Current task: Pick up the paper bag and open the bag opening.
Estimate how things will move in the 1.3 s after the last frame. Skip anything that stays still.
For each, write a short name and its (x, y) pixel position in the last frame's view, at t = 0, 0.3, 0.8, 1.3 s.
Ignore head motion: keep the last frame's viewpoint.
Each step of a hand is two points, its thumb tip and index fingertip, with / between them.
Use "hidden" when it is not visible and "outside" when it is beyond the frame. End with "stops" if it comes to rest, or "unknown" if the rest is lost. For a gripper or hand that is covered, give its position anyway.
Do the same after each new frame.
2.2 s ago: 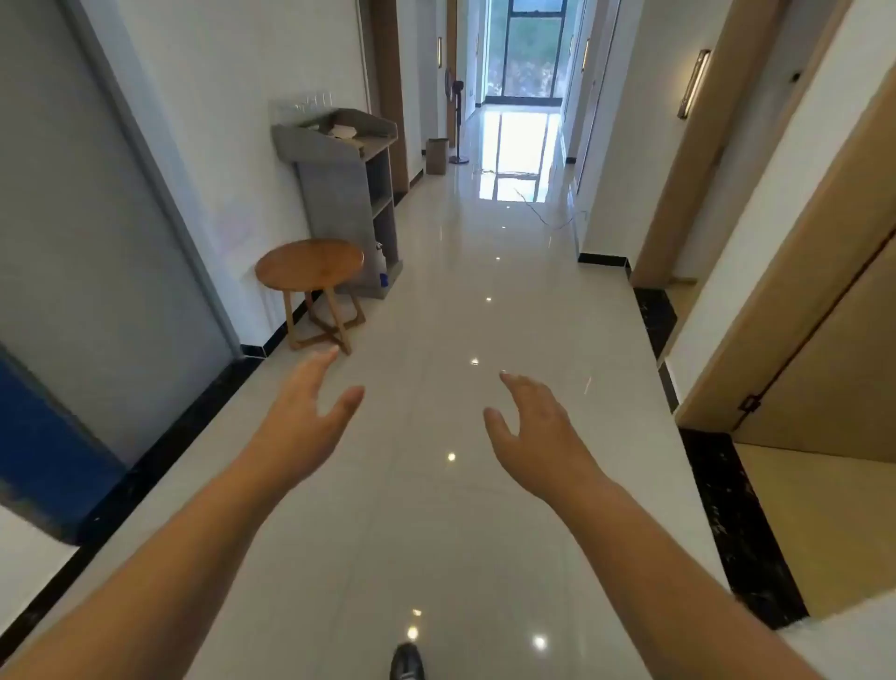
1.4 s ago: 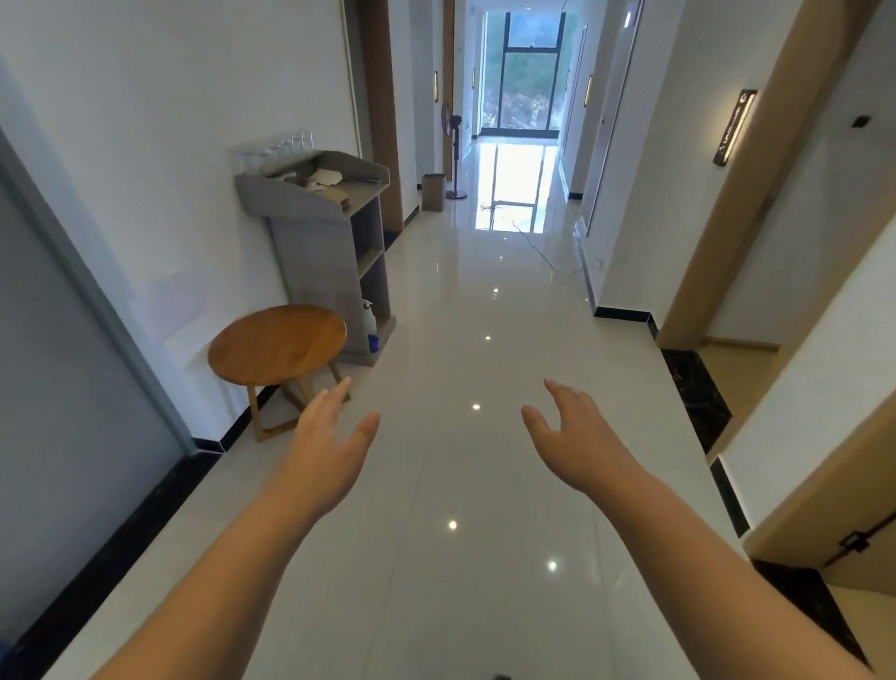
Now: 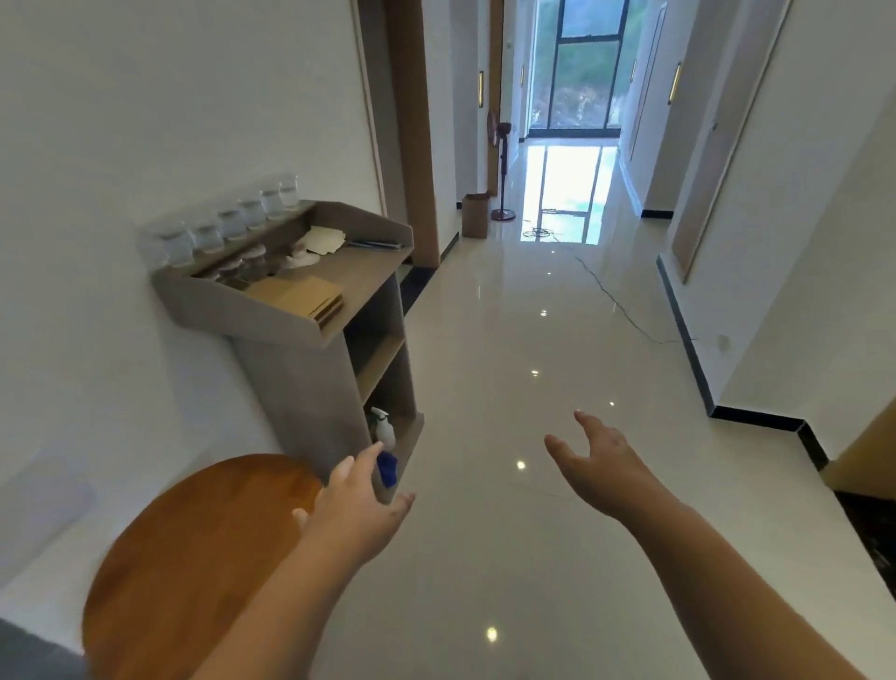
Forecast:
left hand: (416, 481)/(379, 438) (410, 369)/(373, 341) (382, 312)/(355, 292) (373, 265)/(347, 251)
right hand: (550, 437)/(579, 411) (508, 335)/(528, 321) (427, 291)/(440, 274) (418, 254)/(429, 241)

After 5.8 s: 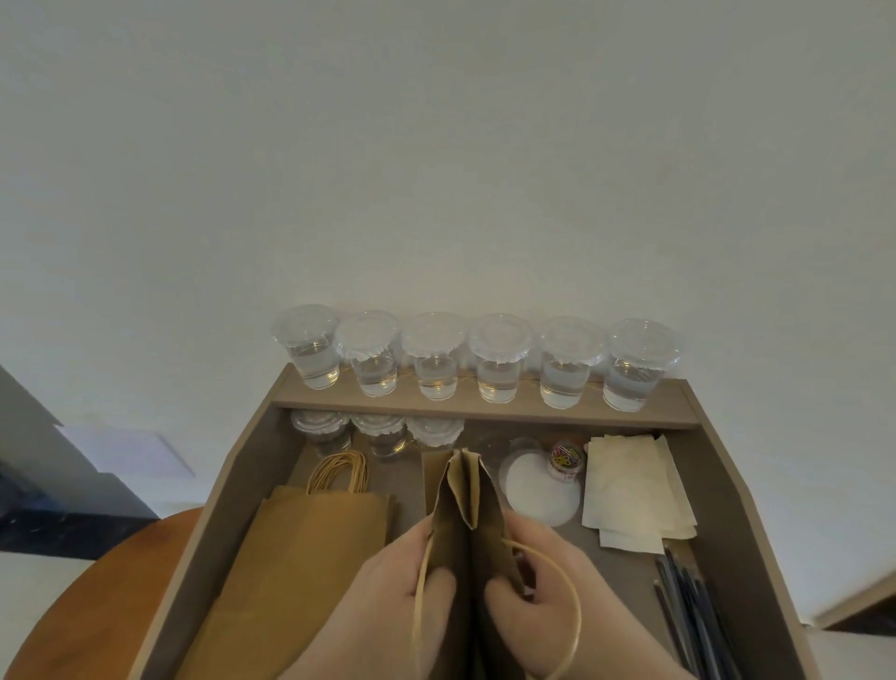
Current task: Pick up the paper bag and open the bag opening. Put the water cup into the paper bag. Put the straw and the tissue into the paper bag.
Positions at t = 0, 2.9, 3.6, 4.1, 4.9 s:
brown paper bag: (468, 568) (426, 580) (546, 651) (535, 594) (532, 595)
lidded plastic water cup: (435, 435) (555, 582) (535, 530) (492, 592) (513, 612)
left hand: (467, 546)/(493, 524) (338, 521)/(326, 532) (458, 542)/(457, 564) (441, 559)/(444, 572) (460, 544)/(467, 506)
right hand: (472, 571)/(462, 527) (520, 630)/(547, 528) (521, 620)/(504, 466) (496, 611)/(497, 555) (661, 632)/(668, 633)

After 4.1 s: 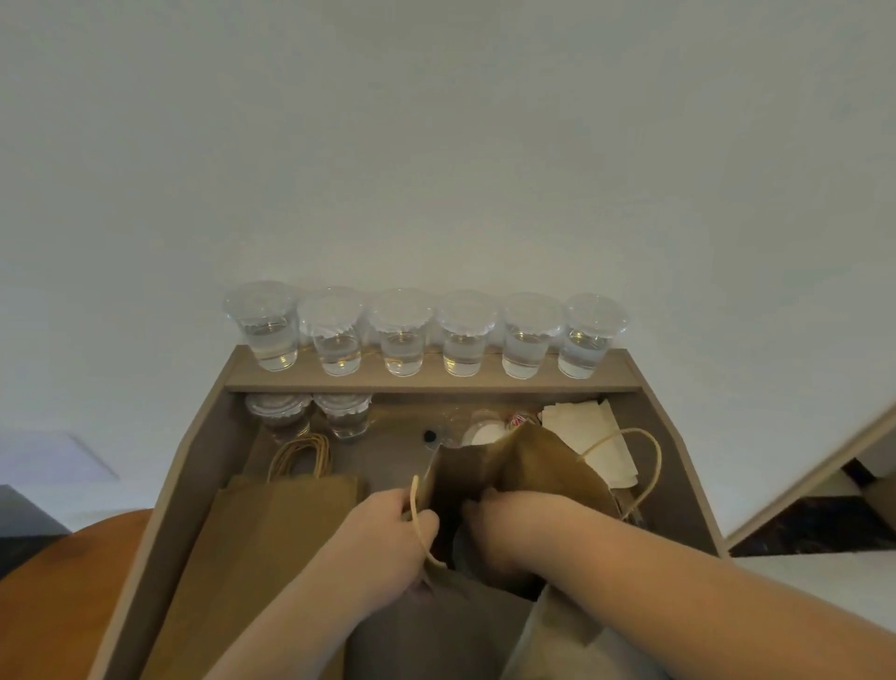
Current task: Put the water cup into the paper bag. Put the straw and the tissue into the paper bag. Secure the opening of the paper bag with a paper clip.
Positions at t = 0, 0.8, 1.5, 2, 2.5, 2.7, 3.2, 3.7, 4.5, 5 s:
brown paper bag: (525, 540) (526, 539) (520, 542) (513, 528) (492, 519) (493, 519) (499, 525) (499, 528) (506, 538) (517, 550)
lidded plastic water cup: (473, 550) (497, 561) stops
black wrapped straw: hidden (636, 559) (799, 395) hidden hidden hidden hidden hidden hidden hidden
white tissue: (585, 435) (585, 435) (585, 435) (585, 435) (585, 435) (584, 427) (597, 428) (506, 501) (478, 520) (478, 520)
left hand: (432, 521)/(437, 532) (454, 503)/(459, 467) (443, 504)/(452, 465) (431, 505)/(439, 447) (407, 514)/(399, 448) (406, 516)/(396, 452) (427, 501)/(416, 450) (444, 497)/(443, 444) (417, 490)/(440, 441) (430, 580)/(432, 557)
right hand: (480, 565)/(474, 517) (618, 566)/(623, 566) (832, 393)/(814, 383) (589, 403)/(567, 365) (565, 482)/(561, 434) (560, 483)/(559, 436) (609, 406)/(611, 429) (513, 477)/(500, 495) outside (566, 626)/(566, 590)

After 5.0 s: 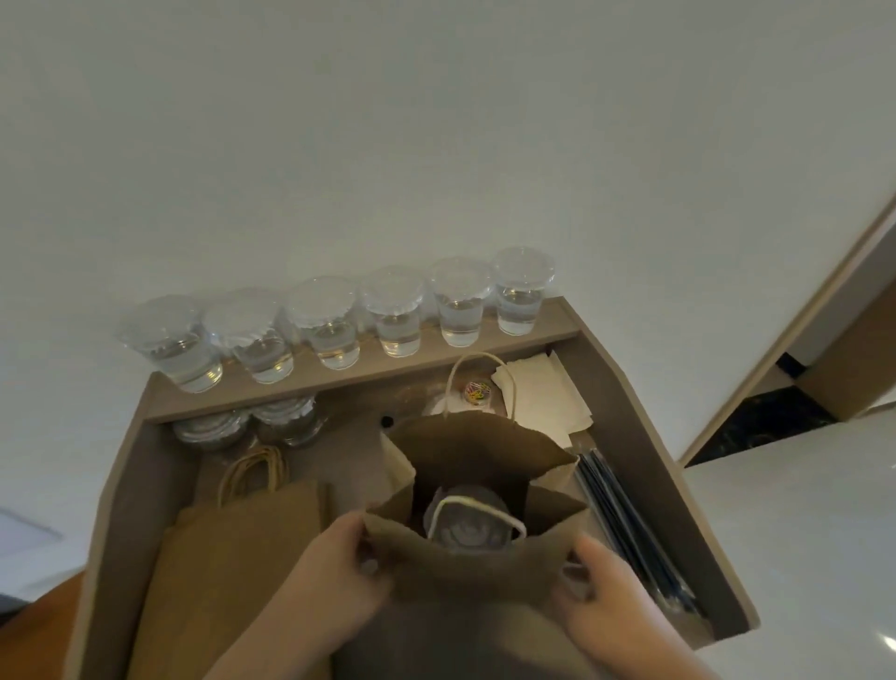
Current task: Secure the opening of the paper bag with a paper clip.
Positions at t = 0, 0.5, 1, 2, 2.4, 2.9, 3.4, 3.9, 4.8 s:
brown paper bag: (476, 519) (474, 526) (476, 530) (449, 533) (451, 536) (460, 522) (454, 527) (454, 529) (457, 544)
left hand: (396, 569)/(396, 545) (420, 557)/(404, 538) (439, 504)/(431, 469) (389, 504)/(403, 486) (385, 522)/(395, 502) (399, 541)/(398, 496) (389, 550)/(392, 503) (388, 549)/(389, 503) (386, 571)/(391, 518)
right hand: (535, 577)/(531, 544) (528, 518)/(530, 458) (514, 475)/(505, 473) (500, 458)/(472, 449) (512, 420)/(481, 455) (483, 389)/(476, 390) (483, 386)/(476, 389) (484, 382)/(487, 388) (477, 387)/(471, 387)

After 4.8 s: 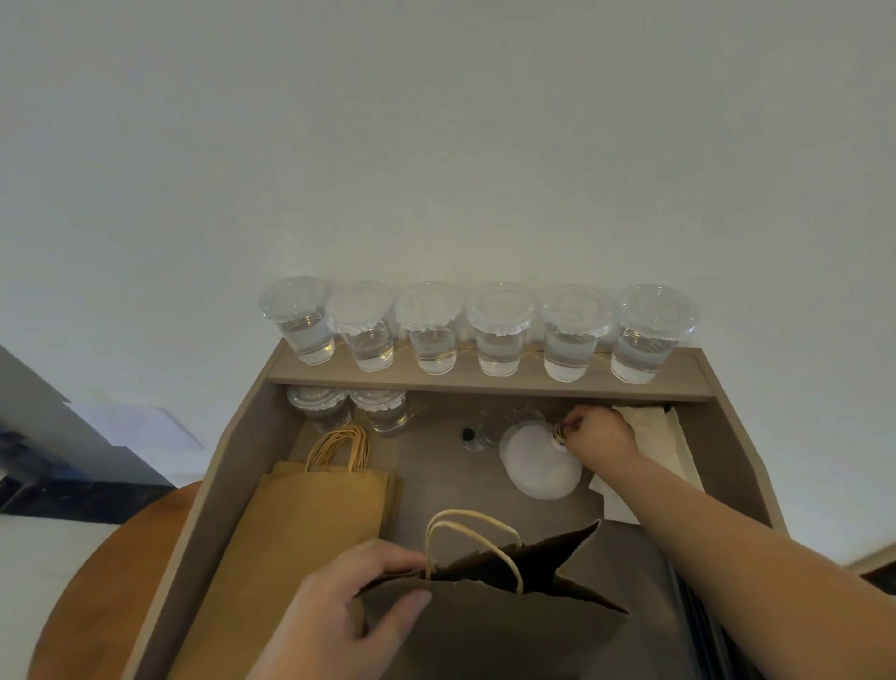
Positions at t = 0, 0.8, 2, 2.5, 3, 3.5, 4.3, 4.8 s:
brown paper bag: (497, 614) (494, 618) (478, 627) (478, 627) (478, 627) (478, 627) (480, 625) (466, 629)
left hand: (421, 605)/(437, 556) (423, 602)/(439, 556) (459, 468)/(474, 498) (462, 480)/(470, 482) (461, 481)/(467, 479) (460, 476)/(476, 472) (480, 577)/(465, 541) (479, 581)/(497, 564)
right hand: (570, 427)/(564, 425) (579, 431)/(563, 429) (477, 464)/(464, 455) (474, 470)/(465, 459) (474, 480)/(467, 458) (472, 484)/(463, 470) (474, 529)/(485, 532) (476, 573)/(486, 577)

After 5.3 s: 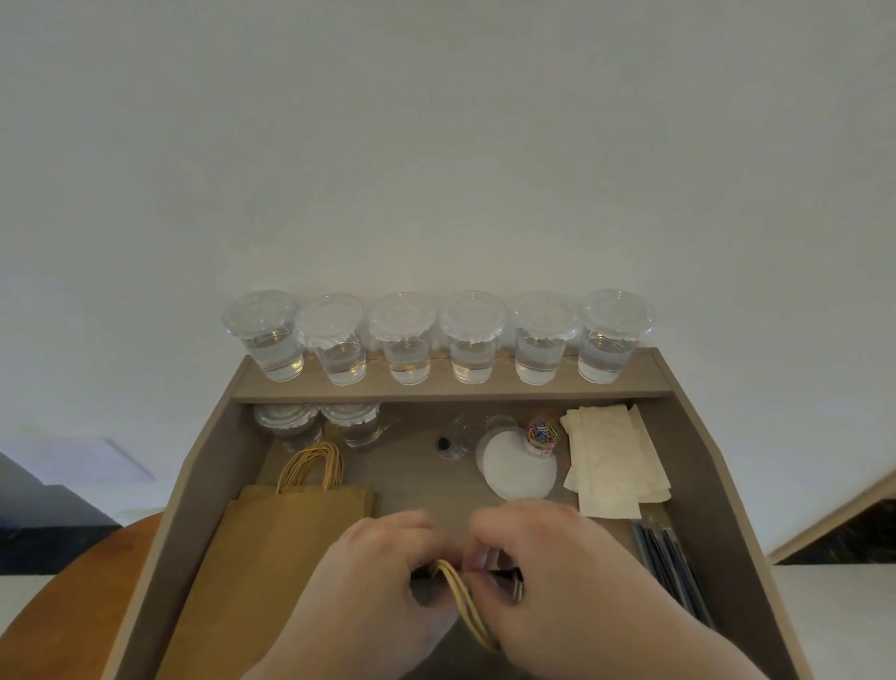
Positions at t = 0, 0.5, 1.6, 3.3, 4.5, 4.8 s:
brown paper bag: (462, 634) (460, 627) (462, 618) hidden hidden outside
left hand: (476, 578)/(483, 567) (476, 575)/(481, 560) (424, 580)/(428, 528) unknown
right hand: (464, 584)/(468, 575) (460, 572)/(468, 556) (544, 493)/(517, 508) unknown

